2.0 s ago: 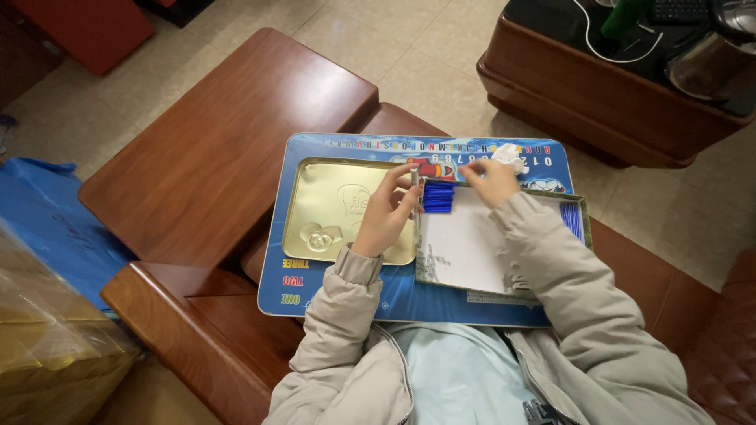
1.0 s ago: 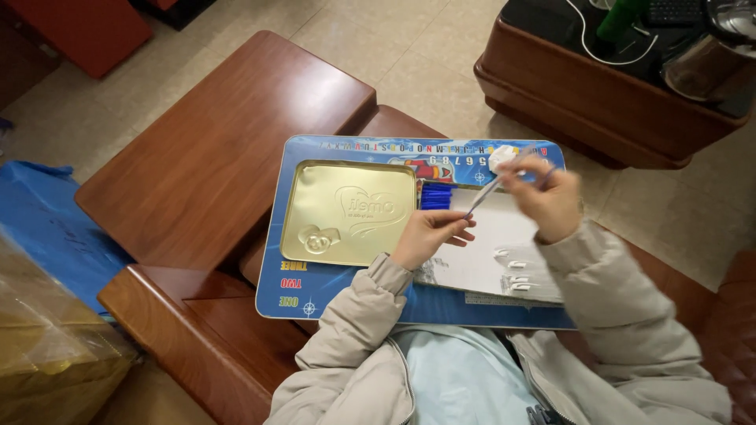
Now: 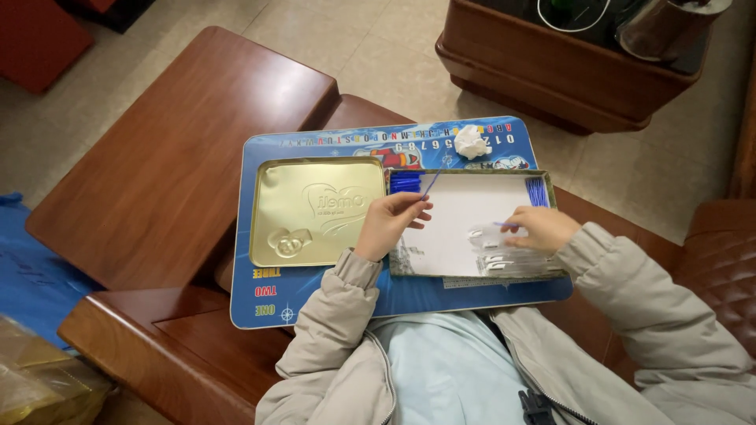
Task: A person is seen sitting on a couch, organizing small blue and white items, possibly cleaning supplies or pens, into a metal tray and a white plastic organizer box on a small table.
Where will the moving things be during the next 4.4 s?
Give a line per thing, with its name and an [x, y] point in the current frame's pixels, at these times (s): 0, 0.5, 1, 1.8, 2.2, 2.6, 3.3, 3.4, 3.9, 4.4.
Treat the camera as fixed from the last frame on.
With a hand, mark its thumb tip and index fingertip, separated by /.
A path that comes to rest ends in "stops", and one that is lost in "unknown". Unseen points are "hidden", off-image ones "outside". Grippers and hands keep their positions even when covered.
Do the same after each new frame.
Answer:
thin blue ink refill: [429, 188] [412, 185] [395, 182] [481, 201] [545, 197] hidden hidden hidden hidden hidden
left hand: [423, 204]/[426, 195] [391, 210]/[397, 204] [388, 204]/[393, 197] [449, 235]/[450, 232] [427, 215]/[432, 206] [423, 213]/[430, 202] [427, 219]/[431, 205] [426, 219]/[431, 207] [424, 220]/[430, 215] [434, 226]/[440, 217]
right hand: [507, 242]/[506, 234] [477, 193]/[464, 183] [399, 265]/[398, 260] [480, 200]/[480, 191] [539, 202]/[549, 202] [551, 194]/[553, 192] [542, 200]/[555, 197] [539, 197]/[550, 195] [509, 231]/[510, 226] [490, 225]/[491, 214]

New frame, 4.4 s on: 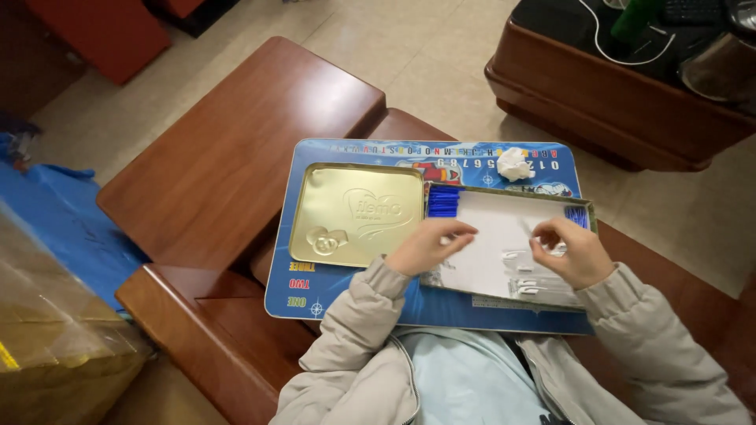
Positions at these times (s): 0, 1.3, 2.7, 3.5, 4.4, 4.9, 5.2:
clear pen barrel with white clip: [537, 238] [409, 206] [450, 222] [441, 220] [446, 224] [450, 232] [452, 232]
thin blue ink refill: hidden hidden hidden hidden [584, 227] [503, 232] [503, 233]
left hand: [472, 239]/[478, 231] [405, 191]/[409, 185] [461, 228]/[462, 219] [461, 218]/[463, 207] [461, 223]/[465, 213] [470, 231]/[470, 228] [472, 230]/[473, 228]
right hand: [527, 245]/[530, 234] [447, 257]/[445, 254] [471, 222]/[467, 214] [561, 224]/[583, 229] [582, 220]/[592, 229] [537, 237]/[533, 229] [533, 240]/[527, 231]

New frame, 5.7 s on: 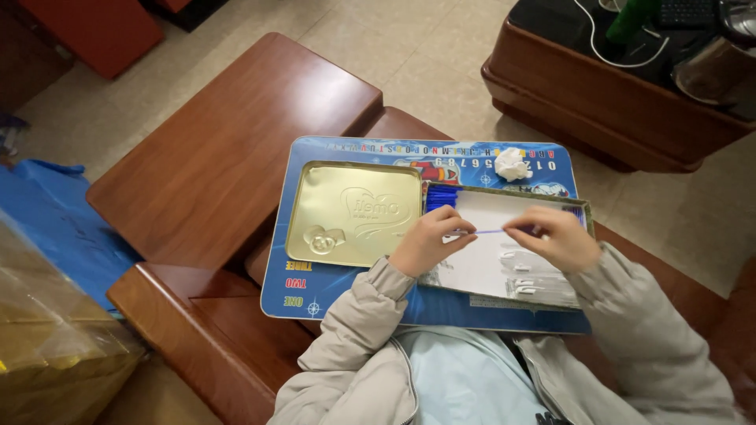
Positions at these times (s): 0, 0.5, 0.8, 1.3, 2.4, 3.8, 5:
clear pen barrel with white clip: [454, 236] [399, 199] [405, 201] [409, 204] [420, 206] [333, 176] hidden
blue pen plunger: hidden hidden [443, 195] [444, 199] [443, 199] [339, 166] hidden
left hand: [474, 235]/[473, 231] [425, 194]/[424, 187] [428, 200]/[425, 193] [426, 207]/[426, 196] [440, 210]/[441, 200] [348, 173]/[343, 170] [304, 182]/[305, 185]
right hand: [506, 233]/[504, 225] [453, 205]/[454, 193] [452, 200]/[455, 193] [461, 205]/[458, 196] [459, 200]/[458, 192] [531, 238]/[530, 197] [519, 267]/[514, 254]

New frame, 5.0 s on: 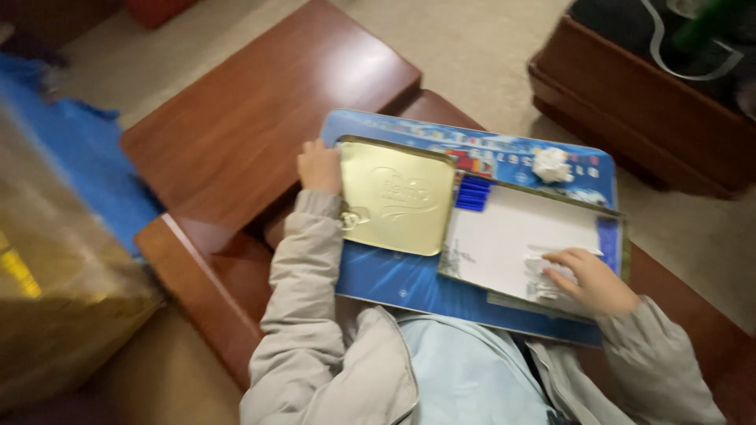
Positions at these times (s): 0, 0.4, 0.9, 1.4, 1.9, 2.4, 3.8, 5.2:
clear pen barrel with white clip: hidden [549, 256] [522, 229] [419, 172] [446, 174] [462, 171] [448, 176] [480, 218]
left hand: [335, 156]/[336, 160] [403, 172]/[404, 170] [501, 236]/[510, 208] [416, 154]/[426, 155] [446, 171]/[462, 165] [459, 174]/[475, 156] [451, 172]/[451, 169] [493, 221]/[493, 213]
right hand: [546, 274]/[541, 260] [556, 256]/[558, 253] [529, 241]/[523, 228] [508, 268]/[511, 264] [529, 294]/[532, 286] [489, 263]/[494, 258] [476, 233]/[476, 228] [501, 217]/[501, 215]

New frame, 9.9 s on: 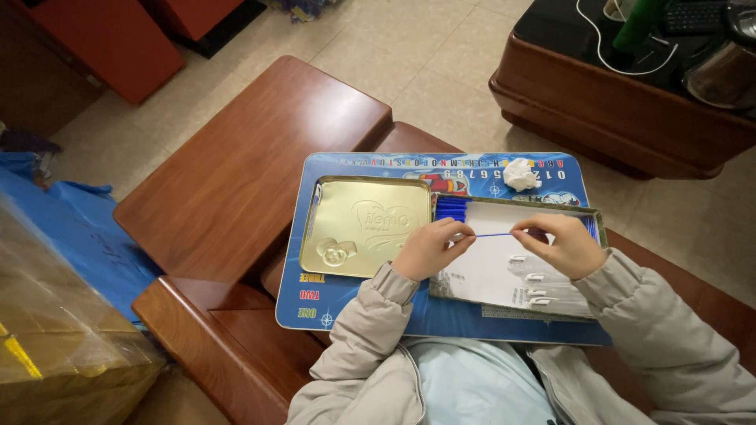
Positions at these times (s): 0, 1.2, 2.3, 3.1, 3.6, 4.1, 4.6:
clear pen barrel with white clip: [456, 240] [434, 224] [450, 236] [449, 233] [449, 236] [441, 218] [394, 201]
blue pen plunger: hidden [458, 222] [478, 232] [477, 228] [468, 231] [458, 212] [409, 185]
left hand: [473, 240]/[473, 237] [451, 221]/[450, 216] [469, 236]/[472, 228] [471, 233]/[473, 225] [476, 237]/[475, 228] [453, 223]/[463, 210] [409, 201]/[406, 184]
right hand: [515, 237]/[511, 232] [466, 232]/[470, 222] [487, 232]/[481, 229] [486, 230]/[487, 217] [486, 257]/[474, 228] [545, 252]/[535, 224] [539, 255]/[524, 241]

